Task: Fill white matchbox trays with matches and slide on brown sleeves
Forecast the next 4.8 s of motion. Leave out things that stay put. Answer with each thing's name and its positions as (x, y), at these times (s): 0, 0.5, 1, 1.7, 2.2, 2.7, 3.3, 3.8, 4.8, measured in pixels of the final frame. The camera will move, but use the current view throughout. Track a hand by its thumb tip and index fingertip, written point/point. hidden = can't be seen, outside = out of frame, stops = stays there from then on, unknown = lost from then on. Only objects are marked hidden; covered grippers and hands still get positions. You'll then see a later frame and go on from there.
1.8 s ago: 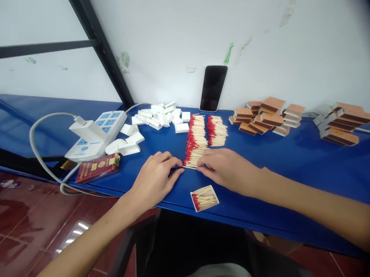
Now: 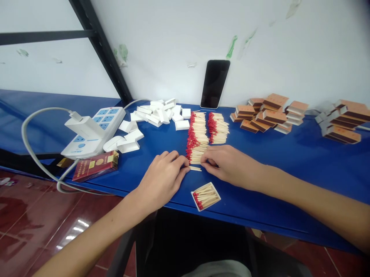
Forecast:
small bunch of red-tipped matches: (195, 168) (194, 179) (190, 178) (192, 176) (201, 179) (192, 176) hidden hidden hidden
small bunch of red-tipped matches: hidden hidden hidden hidden hidden hidden (197, 166) (193, 176) (204, 197)
left hand: (189, 167)/(188, 168) (188, 179)/(185, 182) (188, 181)/(185, 176) (183, 176)/(183, 181) (192, 178)/(196, 182) (192, 177)/(196, 178) (192, 169)/(192, 168) (188, 177)/(185, 180) (193, 166)/(194, 166)
right hand: (206, 165)/(209, 170) (212, 169)/(215, 173) (218, 191)/(220, 195) (215, 186)/(219, 191) (207, 181)/(210, 188) (213, 187)/(202, 179) (218, 189)/(206, 189) (201, 166)/(203, 169) (218, 189)/(219, 196)

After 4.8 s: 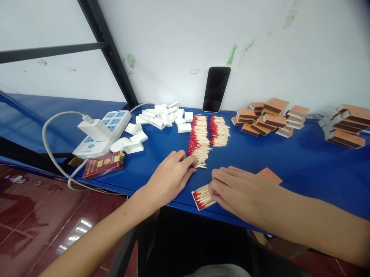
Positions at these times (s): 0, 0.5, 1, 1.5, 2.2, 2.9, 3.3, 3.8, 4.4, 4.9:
white matchbox tray: (204, 197) (204, 197) (208, 196) (207, 196) (211, 199) (212, 200) (212, 196) (210, 197) (213, 192) (213, 190)
brown matchbox sleeve: (269, 177) (269, 177) (269, 177) (269, 177) (269, 177) (269, 177) (269, 177) (269, 177) (241, 194) (241, 198)
left hand: (194, 167)/(195, 167) (197, 164)/(196, 167) (208, 204)/(205, 199) (199, 202)/(204, 194) (205, 204)/(216, 200) (210, 201)/(215, 200) (214, 207)/(219, 202) (199, 206)/(207, 192) (204, 203)/(217, 195) (201, 201)/(213, 195)
right hand: (217, 189)/(219, 196) (223, 196)/(210, 176) (224, 205)/(212, 191) (210, 193)/(213, 197) (216, 191)/(214, 197) (217, 204)/(210, 198) (222, 210)/(214, 201) (228, 212)/(214, 201) (240, 205)/(231, 182) (238, 209)/(231, 190)

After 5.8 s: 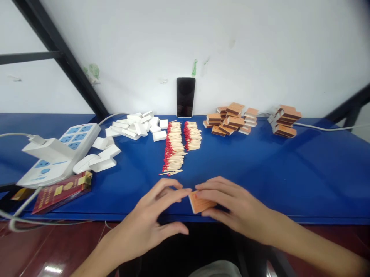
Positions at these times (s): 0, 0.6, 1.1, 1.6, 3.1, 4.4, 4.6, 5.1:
brown matchbox sleeve: (202, 202) (288, 128) stops
white matchbox tray: (103, 165) (109, 160) (171, 212) (184, 204) stops
brown matchbox sleeve: hidden hidden hidden (232, 124) (227, 163) stops
small bunch of red-tipped matches: hidden hidden hidden hidden (178, 182) (185, 200) hidden hidden
small bunch of red-tipped matches: hidden hidden hidden hidden hidden (182, 188) (184, 199) hidden
left hand: (182, 223)/(188, 193) (120, 169)/(127, 155) (156, 198)/(170, 188) (153, 165)/(158, 161) (171, 182)/(170, 187) (166, 173)/(167, 175) (168, 177)/(168, 180) (179, 211)/(179, 217)
right hand: (209, 209)/(200, 195) (289, 132)/(285, 130) (256, 147)/(248, 144) (230, 125)/(228, 117) (181, 178)/(185, 180) (192, 188)/(194, 192) (192, 197)/(194, 198) (179, 170)/(183, 174)

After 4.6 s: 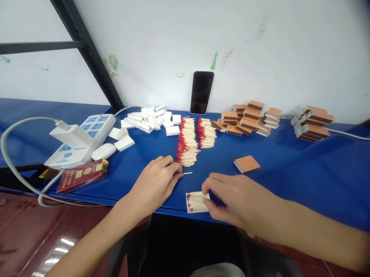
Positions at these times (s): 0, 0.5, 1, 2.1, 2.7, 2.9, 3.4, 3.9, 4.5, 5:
white matchbox tray: (198, 202) (198, 202) (198, 202) (198, 202) (198, 194) (196, 192) stops
small bunch of red-tipped matches: hidden (184, 166) (186, 176) (186, 176) (197, 190) (195, 190) hidden hidden hidden hidden
small bunch of red-tipped matches: hidden hidden hidden hidden hidden hidden (185, 169) (191, 172) (187, 172) (198, 189)
left hand: (181, 172)/(180, 175) (192, 207)/(192, 212) (180, 178)/(179, 176) (180, 176)/(178, 179) (192, 192)/(195, 193) (190, 201)/(190, 180) (175, 171)/(175, 173) (182, 176)/(181, 175) (178, 175)/(177, 179) (176, 171)/(180, 169)
right hand: (206, 194)/(207, 195) (192, 166)/(196, 171) (203, 178)/(204, 181) (201, 189)/(202, 179) (207, 194)/(207, 196) (204, 193)/(209, 197) (196, 167)/(200, 171) (200, 171)/(204, 175) (202, 172)/(204, 175) (209, 186)/(211, 191)

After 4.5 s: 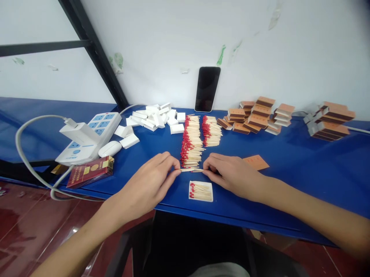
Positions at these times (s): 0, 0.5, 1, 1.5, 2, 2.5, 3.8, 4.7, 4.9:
small bunch of red-tipped matches: (192, 170) (203, 188) (199, 189) hidden hidden hidden hidden hidden hidden
small bunch of red-tipped matches: hidden hidden (193, 166) (194, 170) (191, 173) (189, 174) (197, 192) hidden hidden
small bunch of red-tipped matches: hidden hidden hidden hidden hidden hidden (191, 165) (195, 167) (200, 170)
left hand: (183, 174)/(182, 178) (181, 169)/(185, 167) (184, 167)/(186, 167) (186, 167)/(187, 170) (185, 173)/(183, 176) (182, 175)/(180, 178) (191, 200)/(193, 175) (200, 173)/(192, 171) (194, 170)/(191, 175)
right hand: (207, 171)/(209, 174) (214, 186)/(216, 190) (212, 193)/(215, 198) (204, 194)/(209, 199) (215, 198)/(212, 199) (206, 192)/(208, 196) (199, 165)/(201, 169) (205, 168)/(207, 170) (208, 172)/(211, 175)

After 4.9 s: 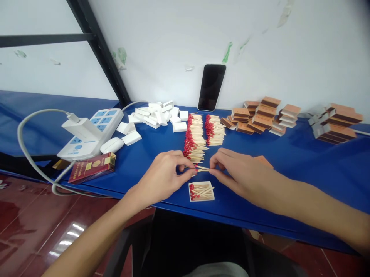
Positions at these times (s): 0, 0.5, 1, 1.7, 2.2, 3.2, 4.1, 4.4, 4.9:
small bunch of red-tipped matches: (203, 169) (200, 189) (198, 193) (202, 195) hidden hidden hidden hidden hidden
small bunch of red-tipped matches: hidden (196, 171) (196, 171) (196, 171) (201, 175) (204, 196) hidden hidden hidden
small bunch of red-tipped matches: hidden hidden hidden hidden hidden hidden (196, 163) (198, 158) (196, 194)
left hand: (197, 169)/(194, 174) (191, 189)/(190, 184) (198, 203)/(198, 190) (197, 205)/(198, 191) (189, 178)/(189, 178) (200, 197)/(209, 196) (194, 168)/(192, 170) (194, 160)/(195, 165) (187, 163)/(188, 163)
right hand: (211, 172)/(214, 175) (208, 190)/(212, 195) (204, 196)/(206, 203) (206, 185)/(207, 187) (212, 172)/(215, 177) (209, 170)/(207, 172) (213, 185)/(210, 189) (199, 163)/(195, 165) (202, 196)/(201, 193)

